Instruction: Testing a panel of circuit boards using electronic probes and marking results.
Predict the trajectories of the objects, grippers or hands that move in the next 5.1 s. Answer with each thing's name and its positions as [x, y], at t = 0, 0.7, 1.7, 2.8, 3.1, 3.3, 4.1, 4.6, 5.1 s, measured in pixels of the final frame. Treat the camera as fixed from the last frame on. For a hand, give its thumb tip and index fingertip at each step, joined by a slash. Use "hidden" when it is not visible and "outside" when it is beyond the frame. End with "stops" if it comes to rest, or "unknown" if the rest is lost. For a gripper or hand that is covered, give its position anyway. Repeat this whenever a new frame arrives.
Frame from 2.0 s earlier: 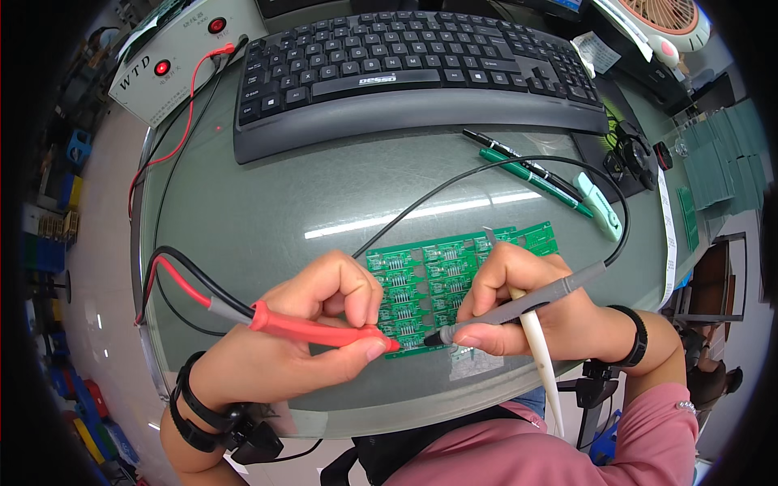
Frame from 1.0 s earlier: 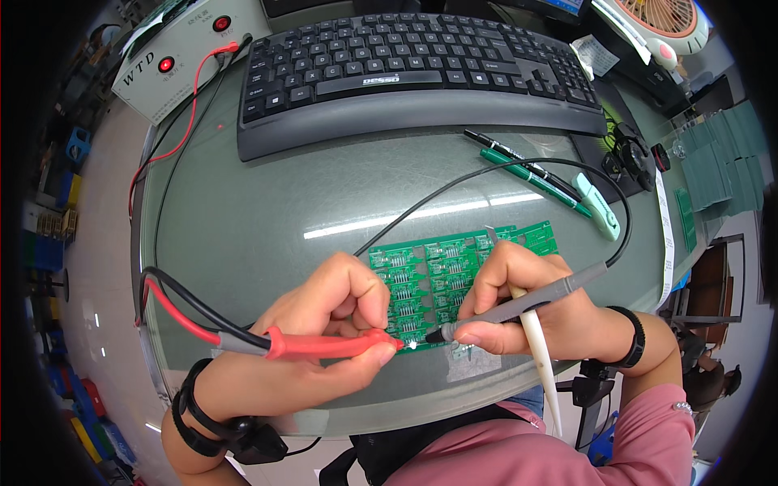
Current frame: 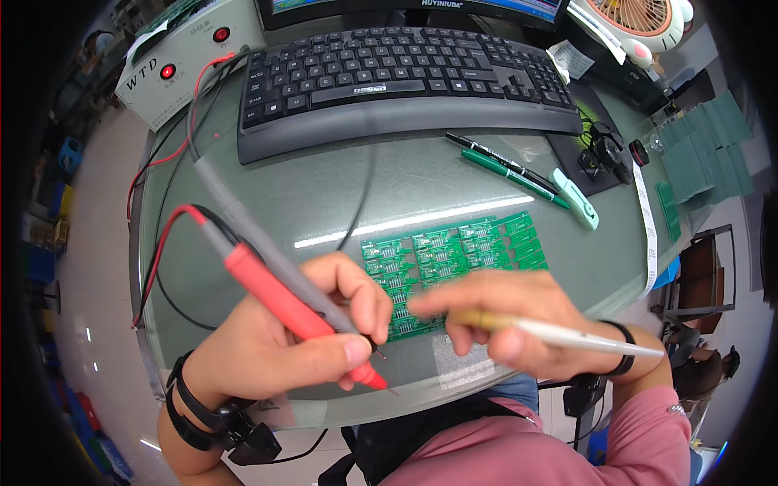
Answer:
red test probe: [298, 316] [299, 331] [301, 336] [268, 306] [366, 319] [417, 290] [268, 275] [302, 206] [373, 189]
gray test probe: [286, 270] [295, 291] [293, 296] [255, 253] [371, 260] [422, 245] [259, 233] [292, 163] [344, 145]
white-handled scalpel: [547, 332] [509, 369] [493, 392] [541, 355] [567, 393] [658, 335] [679, 230] [697, 248] [604, 102]
green circuit board panel: [438, 275] [438, 275] [438, 275] [403, 286] [526, 285] [656, 250] [664, 199] [669, 211] [669, 211]
left hand: [366, 354]/[378, 310] [342, 333]/[368, 346] [345, 337]/[371, 350] [265, 238]/[329, 291] [343, 224]/[404, 300] [417, 211]/[450, 282] [269, 204]/[295, 260] [303, 150]/[326, 189] [391, 146]/[400, 163]
right hand: [465, 356]/[437, 305] [432, 352]/[438, 337] [427, 358]/[446, 351] [507, 328]/[589, 269] [542, 426]/[583, 285] [654, 355]/[675, 242] [679, 202]/[678, 200] [693, 210]/[683, 209] [596, 70]/[593, 75]

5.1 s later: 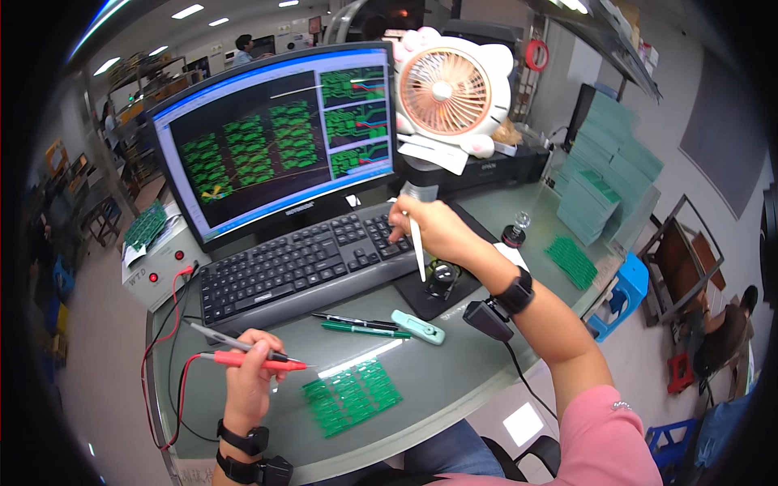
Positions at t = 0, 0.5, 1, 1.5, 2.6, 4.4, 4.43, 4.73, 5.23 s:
red test probe: [258, 362] [251, 357] [250, 358] [256, 354] [262, 329] [290, 389] [291, 390] [283, 390] [273, 379]
gray test probe: [241, 345] [230, 341] [229, 342] [236, 338] [247, 313] [282, 364] [284, 365] [311, 356] [350, 363]
white-handled scalpel: [416, 241] [401, 247] [398, 238] [403, 233] [382, 399] [334, 372] [328, 374] [334, 349] [384, 364]
green circuit board panel: [351, 397] [351, 397] [351, 397] [351, 397] [344, 403] [303, 416] [303, 416] [303, 416] [296, 389]
left hand: [259, 342]/[270, 347] [254, 336]/[265, 342] [254, 336]/[266, 343] [260, 334]/[272, 341] [259, 310]/[280, 318] [300, 377]/[314, 396] [301, 379]/[316, 395] [294, 376]/[301, 399] [292, 376]/[295, 389]
right hand: [397, 222]/[402, 223] [379, 233]/[385, 233] [379, 225]/[386, 222] [386, 218]/[392, 218] [373, 410]/[353, 376] [294, 371]/[291, 363] [280, 379]/[279, 368] [295, 350]/[309, 350] [339, 368]/[346, 366]

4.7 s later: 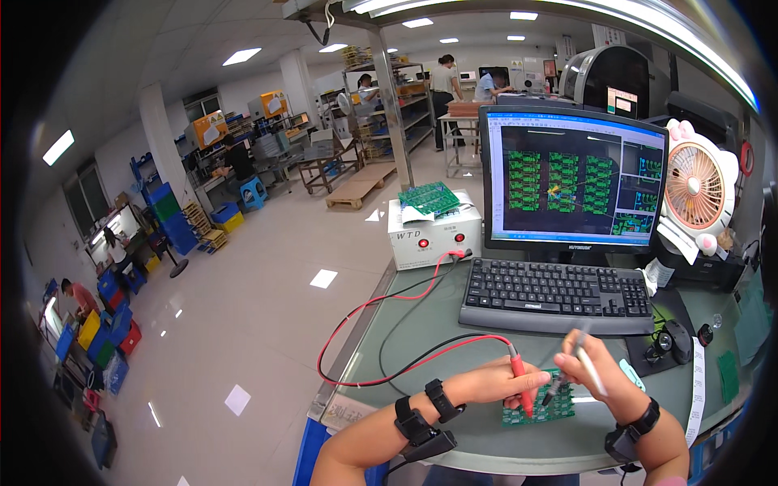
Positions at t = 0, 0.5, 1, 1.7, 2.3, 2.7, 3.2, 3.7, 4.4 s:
red test probe: [523, 384] [515, 372] [502, 388] [500, 388] [507, 391] [506, 394] [521, 395] [508, 391] [508, 390]
gray test probe: [566, 364] [583, 385] [581, 389] [594, 399] stops
white-handled scalpel: [588, 366] [607, 394] [602, 403] [601, 412] [601, 407] [601, 414] [605, 421] [598, 416] [597, 413]
green circuit board panel: [540, 401] [544, 386] [549, 387] [547, 382] stops
left hand: [546, 375]/[528, 398] [535, 376]/[524, 388] [524, 398]/[517, 394] [521, 399]/[514, 389] [530, 401]/[522, 387] [530, 403]/[525, 393] [541, 402]/[531, 394] [529, 400]/[522, 388] [528, 398]/[521, 386]
right hand: [559, 355]/[567, 360] [576, 384]/[577, 386] [566, 390]/[570, 395] [566, 409]/[578, 400] stops

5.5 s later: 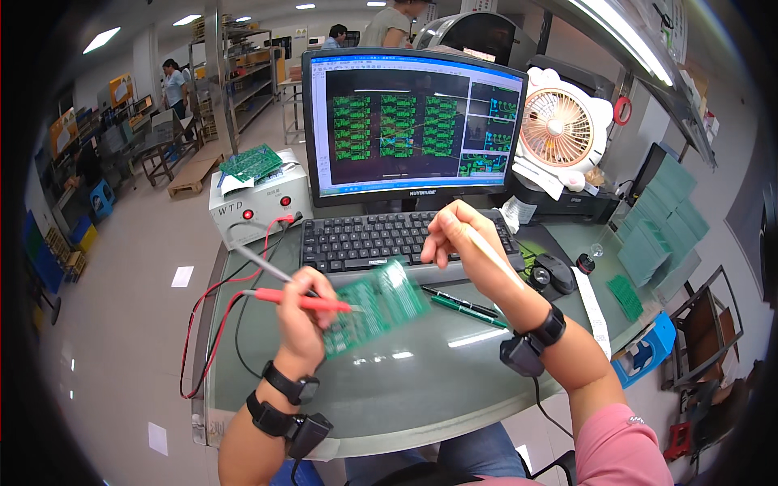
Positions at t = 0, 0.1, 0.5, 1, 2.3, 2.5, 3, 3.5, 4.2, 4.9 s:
red test probe: [304, 303] [285, 293] [299, 301] [298, 298] [370, 362] [382, 395] [384, 401] stops
gray test probe: [280, 275] [258, 273] [275, 280] [276, 277] [352, 341] [367, 374] stops
white-handled scalpel: [491, 254] [458, 271] [430, 316] [463, 358] [514, 338] [501, 374] [505, 381] [506, 391] stops
green circuit board panel: [371, 307] [353, 284] [373, 289] [423, 351] [430, 349] [426, 364] stops
left hand: [303, 276]/[319, 297] [285, 268]/[303, 286] [295, 274]/[315, 292] [297, 269]/[312, 287] [399, 358]/[416, 387] [412, 399]/[433, 415] [421, 405]/[438, 414] stops
right hand: [442, 212]/[434, 232] [423, 237]/[419, 247] [393, 331]/[382, 288] [442, 386]/[433, 338] [486, 354]/[466, 349] [470, 385]/[461, 368] [467, 392]/[466, 378] [464, 395]/[469, 385] unknown

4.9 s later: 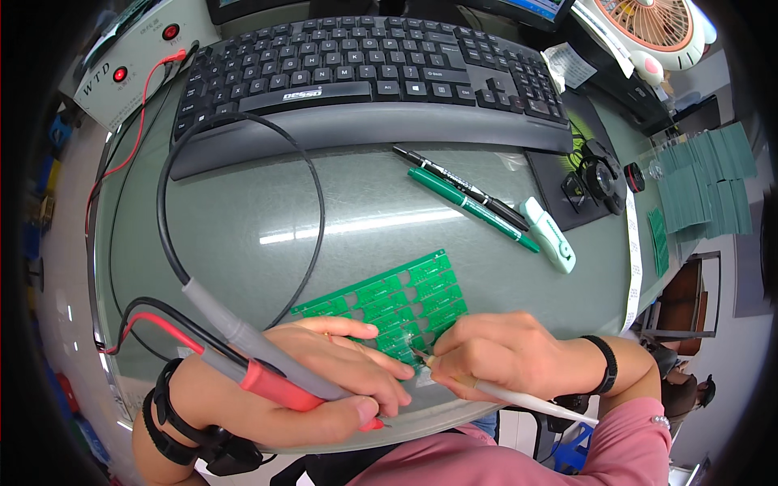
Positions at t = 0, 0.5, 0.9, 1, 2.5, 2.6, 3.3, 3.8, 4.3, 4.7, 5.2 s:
red test probe: [304, 400] [300, 396] [298, 398] [298, 398] [298, 398] [298, 398] [297, 399] [300, 399] [301, 398] [290, 390] [288, 390]
gray test probe: [267, 351] [263, 345] [261, 344] [261, 344] [260, 348] [260, 348] [257, 349] [259, 350] [262, 347] [256, 339] [255, 339]
white-handled scalpel: [507, 394] [509, 392] [510, 393] [510, 393] [513, 396] [512, 397] [509, 395] [513, 390] [509, 397] [508, 376] [496, 364]
right hand: [442, 373]/[457, 365] [439, 371]/[461, 365] [439, 371]/[463, 364] [439, 371]/[463, 364] [450, 374]/[464, 367] [447, 373]/[465, 367] [445, 374]/[464, 365] [441, 373]/[459, 363] [454, 377]/[463, 370] [467, 372]/[440, 349] [473, 366]/[438, 359]

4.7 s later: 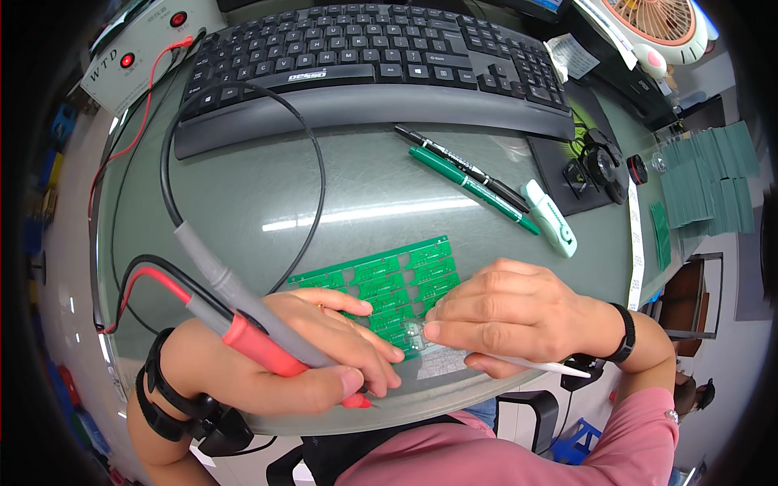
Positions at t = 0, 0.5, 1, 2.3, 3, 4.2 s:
white-handled scalpel: [508, 357] [496, 346] [493, 346] [509, 374] [509, 372] [500, 397]
right hand: [467, 354]/[439, 327] [472, 349]/[438, 338] [472, 349]/[437, 339] [432, 354]/[453, 345] [430, 353]/[450, 343] [423, 364]/[451, 351]

